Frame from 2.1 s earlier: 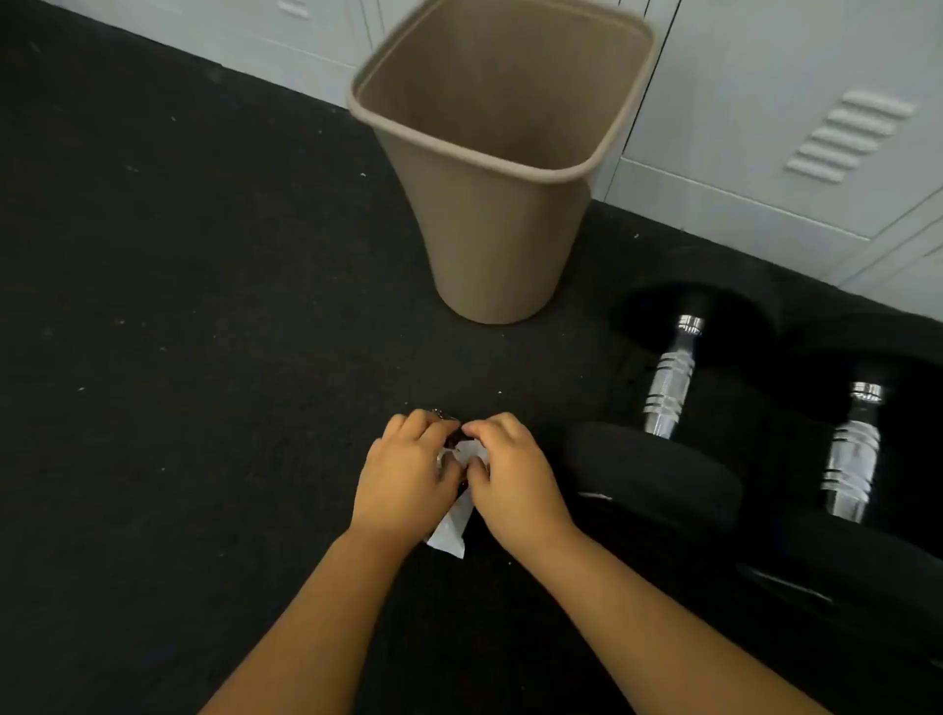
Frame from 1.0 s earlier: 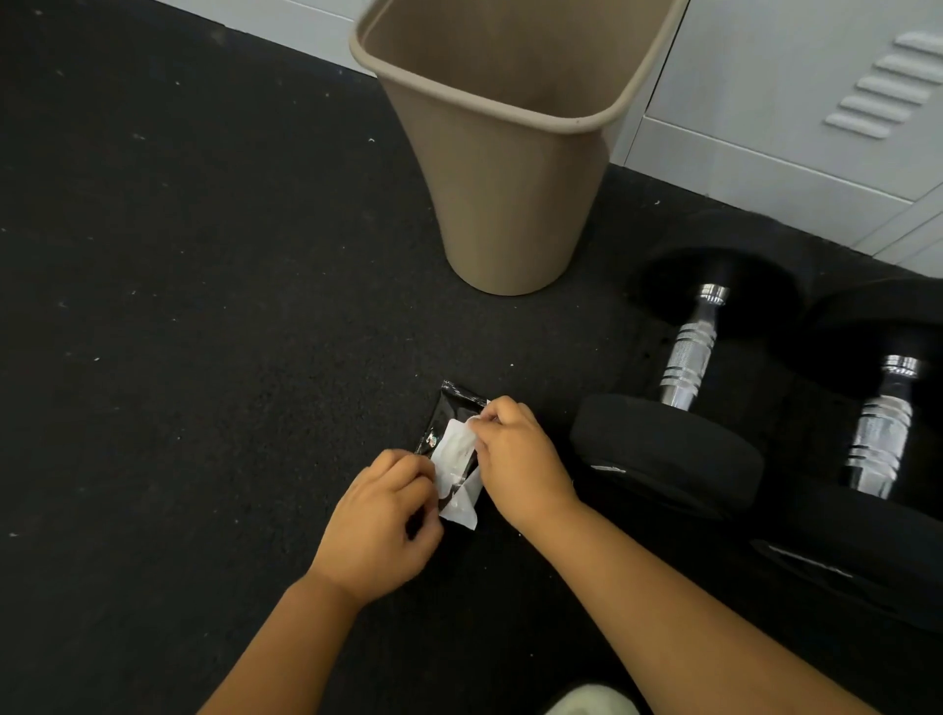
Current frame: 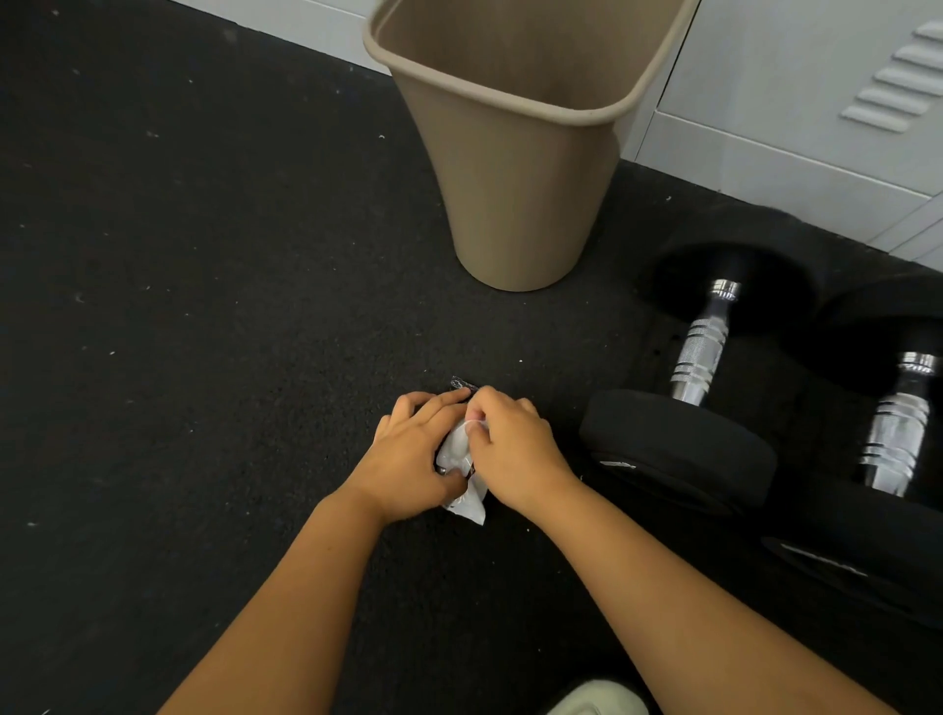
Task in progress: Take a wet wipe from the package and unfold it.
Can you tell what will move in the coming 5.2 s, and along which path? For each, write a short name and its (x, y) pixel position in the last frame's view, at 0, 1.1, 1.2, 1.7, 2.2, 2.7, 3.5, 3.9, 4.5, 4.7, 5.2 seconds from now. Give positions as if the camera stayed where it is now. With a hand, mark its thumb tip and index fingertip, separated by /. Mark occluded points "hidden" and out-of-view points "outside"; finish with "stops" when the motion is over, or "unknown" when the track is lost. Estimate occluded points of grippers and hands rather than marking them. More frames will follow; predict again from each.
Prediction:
white wet wipe: (464, 436) (515, 373) (554, 353) outside outside outside outside outside outside outside outside
left hand: (464, 470)/(480, 399) (502, 389)/(481, 298) (544, 357)/(539, 310) outside outside outside outside outside outside outside outside
right hand: (469, 418)/(465, 421) (516, 328)/(506, 298) (546, 302)/(541, 266) outside/(876, 161) outside outside outside outside outside outside outside

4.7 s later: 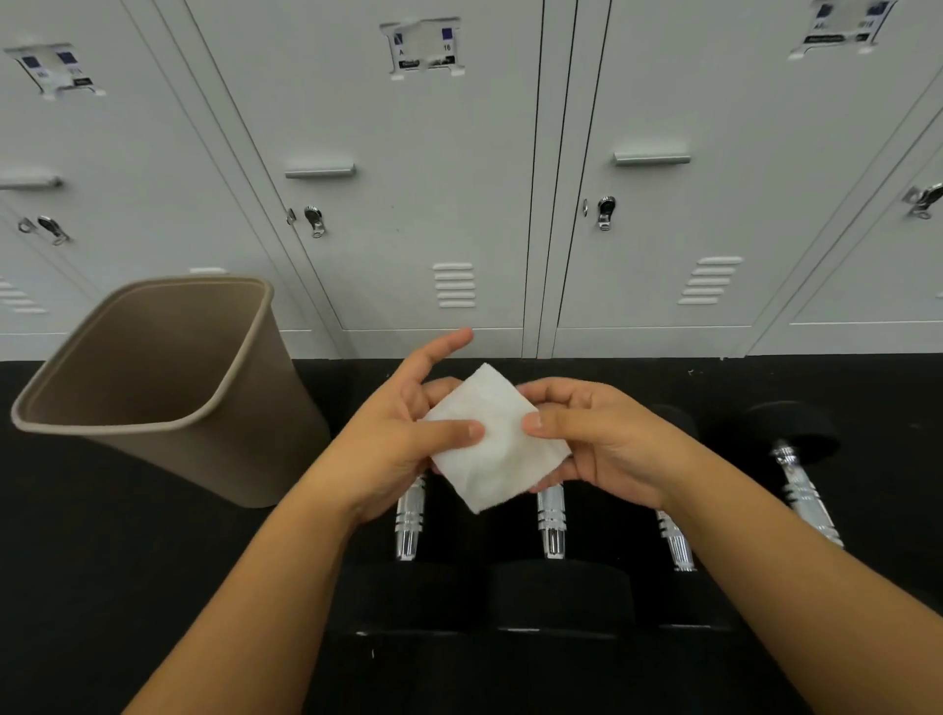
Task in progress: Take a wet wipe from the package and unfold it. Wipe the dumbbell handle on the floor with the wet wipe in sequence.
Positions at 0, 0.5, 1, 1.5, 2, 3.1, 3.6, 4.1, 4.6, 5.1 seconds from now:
white wet wipe: (497, 438) (460, 433) (452, 446) (434, 445) (421, 449) (411, 539) (408, 553) (429, 521) (403, 468) (384, 473)
left hand: (486, 430)/(472, 331) (430, 423)/(449, 401) (439, 443)/(406, 454) (402, 494)/(371, 451) (393, 645)/(381, 555) (389, 641)/(380, 569) stops
right hand: (520, 428)/(498, 402) (488, 419)/(464, 411) (490, 438)/(485, 439) (438, 444)/(435, 430) (433, 453)/(427, 444) (415, 518)/(402, 520) (423, 558)/(413, 562) (432, 531)/(419, 524) (415, 479)/(399, 466) (397, 464)/(373, 463)

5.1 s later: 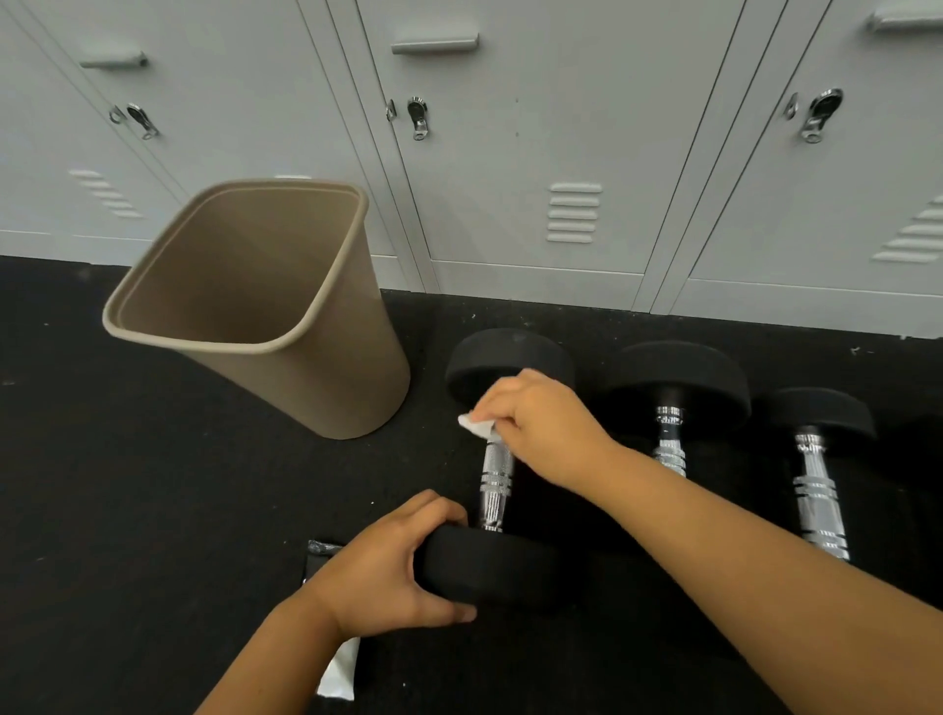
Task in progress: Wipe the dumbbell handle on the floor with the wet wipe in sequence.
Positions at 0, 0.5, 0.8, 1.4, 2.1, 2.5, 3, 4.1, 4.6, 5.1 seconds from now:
white wet wipe: (477, 426) (481, 517) (495, 422) (529, 414) (495, 416) (501, 515) (466, 512) (667, 545) (696, 485) (678, 426)
left hand: (477, 615)/(475, 532) (477, 615)/(474, 534) (479, 612)/(475, 534) (475, 615)/(468, 540) (477, 613)/(466, 542) (476, 615)/(468, 542) (474, 615)/(462, 540) (668, 645)/(663, 550) (669, 644)/(668, 546) (677, 643)/(674, 543)
right hand: (494, 418)/(466, 413) (484, 511)/(463, 517) (509, 437)/(496, 419) (554, 408)/(537, 405) (508, 429)/(491, 401) (500, 504)/(487, 512) (472, 508)/(457, 518) (680, 548)/(658, 540) (695, 493)/(694, 486) (698, 425)/(673, 415)

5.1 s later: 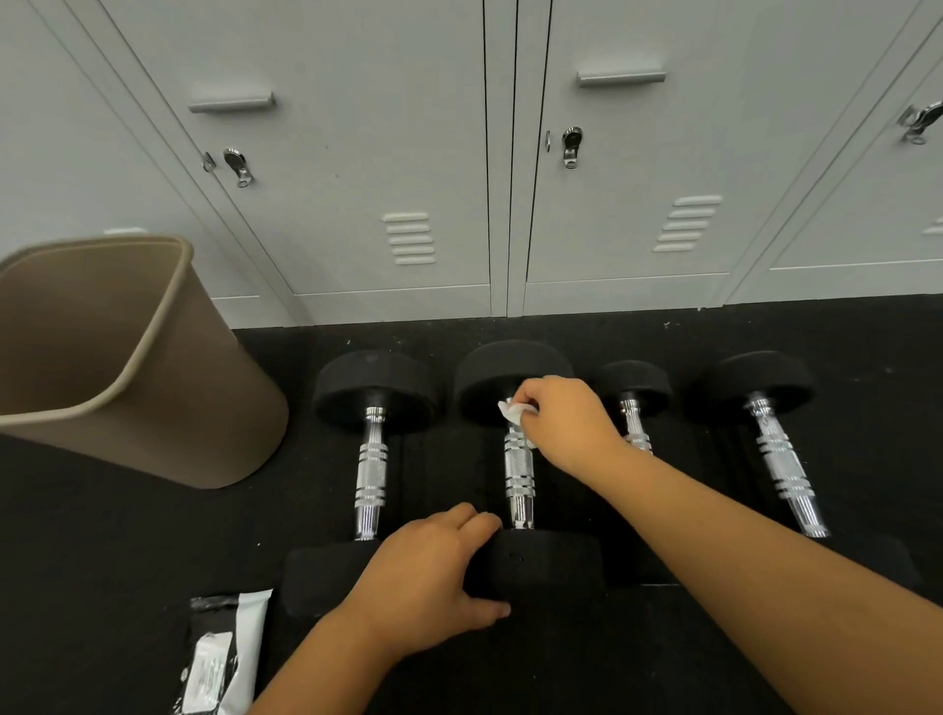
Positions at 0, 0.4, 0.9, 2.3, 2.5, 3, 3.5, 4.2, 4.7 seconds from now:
white wet wipe: (516, 413) (522, 517) (498, 432) (550, 504) (538, 434) (542, 422) (524, 479) (489, 489) hidden
right hand: (530, 410)/(512, 404) (530, 522)/(513, 524) (504, 471)/(502, 476) (557, 489)/(535, 483) (541, 432)/(524, 420) (555, 417)/(532, 409) (527, 471)/(507, 472) (501, 469)/(475, 475) (533, 510)/(502, 530)

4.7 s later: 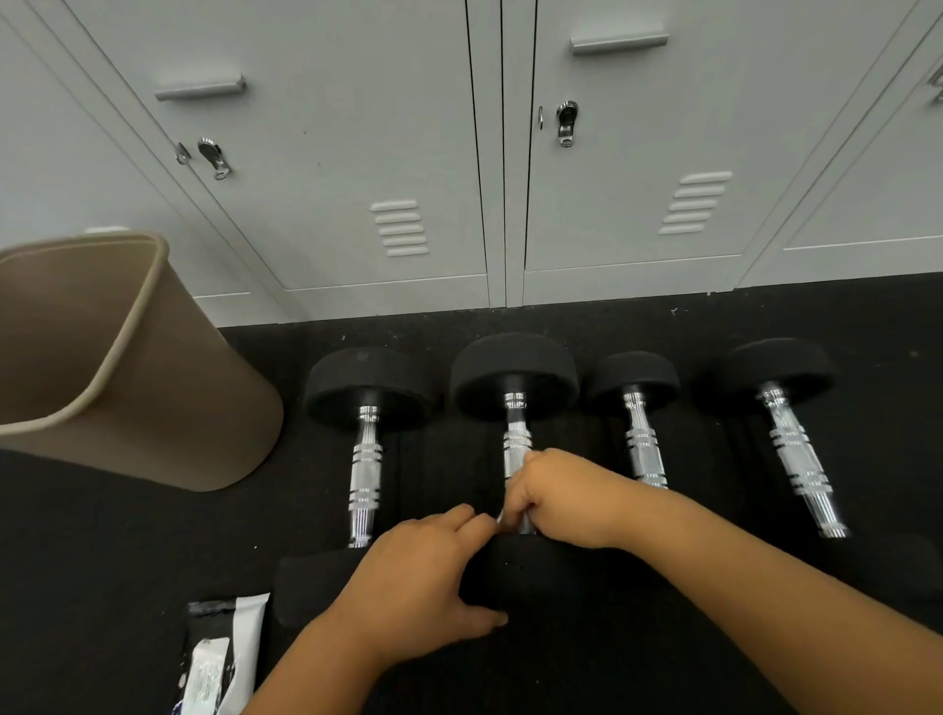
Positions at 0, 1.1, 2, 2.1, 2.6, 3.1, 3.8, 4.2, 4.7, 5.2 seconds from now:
white wet wipe: hidden (668, 414) (681, 497) (683, 504) (635, 477) (664, 435) (636, 426) (660, 507) (628, 462) (639, 470)
left hand: (511, 615)/(509, 532) (714, 620)/(697, 495) (682, 576)/(685, 505) (682, 566)/(689, 497) (677, 572)/(684, 505) (679, 573)/(687, 505) (680, 573)/(688, 504) (685, 577)/(688, 507) (683, 572)/(686, 505) (679, 577)/(664, 526)
right hand: (531, 512)/(499, 533) (688, 416)/(659, 403) (678, 508)/(671, 486) (686, 515)/(678, 500) (656, 467)/(633, 462) (660, 427)/(647, 417) (647, 417)/(631, 407) (664, 503)/(639, 512) (626, 469)/(616, 460) (644, 487)/(629, 476)

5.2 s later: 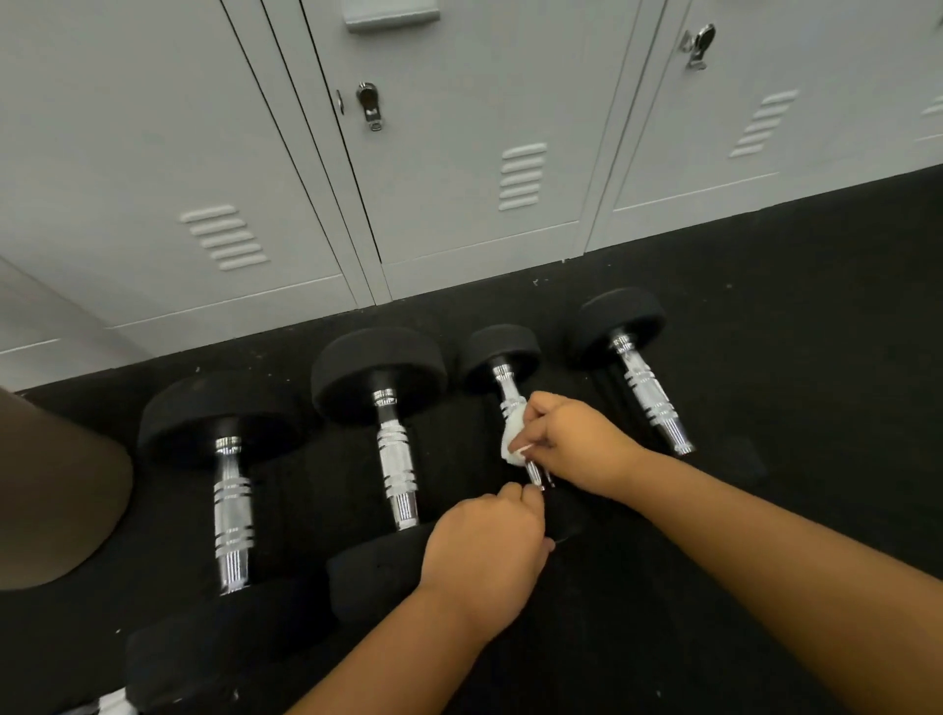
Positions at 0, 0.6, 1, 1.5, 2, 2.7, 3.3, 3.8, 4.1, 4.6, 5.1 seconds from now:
white wet wipe: (514, 436) (541, 462) (526, 391) (602, 395) (657, 393) (694, 433) (648, 390) (637, 347) (673, 412) (617, 380) (624, 405)
left hand: (555, 528)/(538, 484) (565, 522)/(551, 465) (562, 522)/(549, 466) (603, 525)/(578, 454) (713, 496)/(683, 428) (718, 485)/(691, 418) stops
right hand: (520, 452)/(507, 445) (546, 472)/(543, 477) (527, 384)/(515, 379) (603, 382)/(591, 392) (670, 399)/(660, 398) (698, 433)/(681, 429) (665, 394)/(640, 388) (649, 344)/(635, 336) (688, 425)/(671, 417) (621, 385)/(611, 372) (628, 397)/(625, 388)

